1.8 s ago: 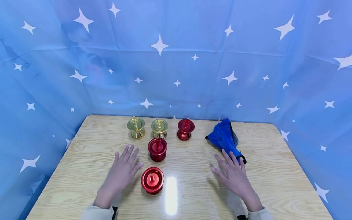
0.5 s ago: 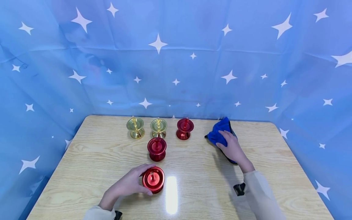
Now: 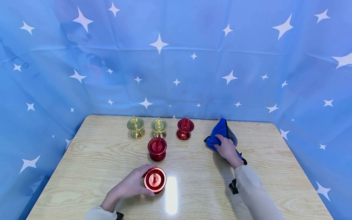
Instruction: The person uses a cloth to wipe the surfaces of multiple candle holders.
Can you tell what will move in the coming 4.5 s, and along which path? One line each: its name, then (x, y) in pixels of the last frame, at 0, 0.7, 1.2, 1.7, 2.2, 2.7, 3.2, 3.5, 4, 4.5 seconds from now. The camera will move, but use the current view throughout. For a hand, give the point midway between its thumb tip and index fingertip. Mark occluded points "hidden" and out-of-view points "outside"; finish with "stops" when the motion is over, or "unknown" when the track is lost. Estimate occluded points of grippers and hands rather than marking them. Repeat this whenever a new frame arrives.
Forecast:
red metal candle holder: (155, 181) (171, 165) (180, 166) (177, 167) (178, 169) (179, 170) (180, 170) (179, 168) (174, 167) (175, 169)
blue cleaning cloth: (221, 136) (208, 148) (193, 161) (192, 167) (190, 171) (190, 171) (192, 171) (195, 174) (193, 175) (191, 175)
left hand: (160, 179) (178, 164) (189, 164) (186, 166) (188, 170) (191, 171) (191, 170) (185, 168) (186, 165) (187, 168)
right hand: (220, 139) (225, 138) (199, 161) (199, 167) (190, 168) (189, 169) (193, 167) (200, 163) (190, 164) (187, 170)

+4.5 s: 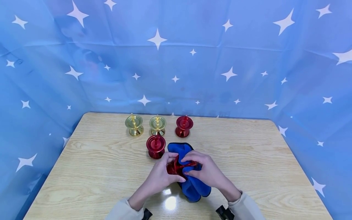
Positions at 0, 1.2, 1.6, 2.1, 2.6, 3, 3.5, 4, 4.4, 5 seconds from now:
red metal candle holder: (174, 167) (176, 157) (174, 156) (183, 165) (177, 152) (182, 162) (175, 155) (179, 156) (180, 156) (185, 166)
blue cleaning cloth: (190, 174) (195, 161) (189, 165) (190, 164) (186, 165) (192, 162) (185, 167) (187, 169) (188, 170) (190, 168)
left hand: (186, 166) (182, 156) (182, 155) (189, 163) (186, 152) (188, 159) (186, 153) (185, 153) (187, 153) (188, 162)
right hand: (186, 168) (203, 151) (190, 161) (194, 160) (193, 160) (195, 157) (193, 158) (194, 154) (195, 155) (195, 158)

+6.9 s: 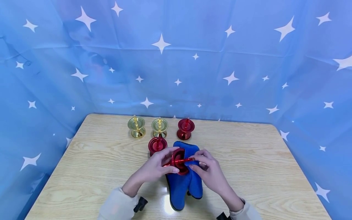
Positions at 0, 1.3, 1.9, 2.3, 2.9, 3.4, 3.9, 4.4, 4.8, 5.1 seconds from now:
red metal candle holder: (178, 161) (181, 163) (182, 163) (179, 159) (179, 152) (180, 154) (184, 156) (183, 160) (186, 158) (182, 159)
blue cleaning cloth: (186, 175) (188, 178) (189, 176) (189, 175) (187, 171) (190, 172) (191, 173) (196, 173) stops
left hand: (184, 159) (184, 156) (189, 160) (185, 155) (181, 141) (185, 151) (187, 154) (188, 157) (191, 154) (188, 158)
right hand: (193, 163) (194, 159) (196, 158) (198, 159) (198, 154) (196, 154) (197, 156) (196, 159) (201, 159) (198, 162)

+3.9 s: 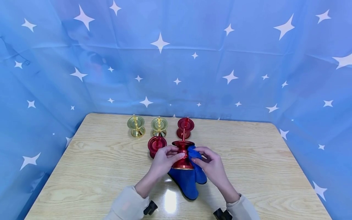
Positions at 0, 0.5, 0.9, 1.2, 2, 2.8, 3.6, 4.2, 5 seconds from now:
red metal candle holder: (183, 155) (182, 159) (185, 157) (181, 158) (181, 157) (182, 157) (182, 163) (157, 177) (153, 181)
blue cleaning cloth: (191, 172) (195, 172) (193, 174) (193, 174) (193, 172) (194, 172) (195, 174) (199, 168) (199, 169)
left hand: (186, 153) (187, 156) (190, 153) (188, 157) (187, 155) (187, 155) (184, 155) (158, 172) (153, 176)
right hand: (197, 155) (195, 158) (201, 157) (197, 161) (198, 160) (201, 161) (201, 163) (215, 156) (215, 157)

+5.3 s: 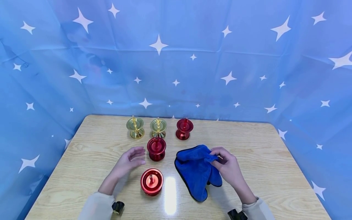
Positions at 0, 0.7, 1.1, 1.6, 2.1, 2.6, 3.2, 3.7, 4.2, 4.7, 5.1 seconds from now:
blue cleaning cloth: (197, 170) (197, 171) (197, 171) (203, 156) (198, 151) (196, 153) (199, 159) (200, 158) (200, 160) (200, 161) (202, 168)
red metal candle holder: (156, 149) (157, 149) (154, 147) (164, 140) (180, 145) (179, 145) (183, 147) (185, 150) (186, 152) (186, 153) (188, 154)
left hand: (149, 155) (160, 146) (158, 143) (169, 138) (187, 144) (189, 143) (195, 146) (198, 150) (199, 151) (198, 152) (196, 153)
right hand: (214, 158) (213, 160) (213, 160) (217, 145) (209, 141) (201, 147) (200, 146) (199, 148) (199, 150) (201, 151) (209, 147)

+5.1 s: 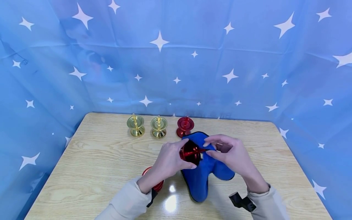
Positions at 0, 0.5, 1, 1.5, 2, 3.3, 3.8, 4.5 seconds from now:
blue cleaning cloth: (203, 167) (201, 168) (201, 171) (202, 164) (199, 171) (194, 156) (194, 161) (192, 163)
red metal candle holder: (189, 153) (189, 154) (189, 156) (186, 156) (185, 158) (180, 145) (188, 158) (183, 154)
left hand: (197, 152) (198, 150) (196, 152) (194, 153) (196, 158) (188, 145) (194, 156) (192, 153)
right hand: (211, 146) (208, 147) (209, 150) (206, 148) (201, 158) (199, 154) (202, 155) (201, 157)

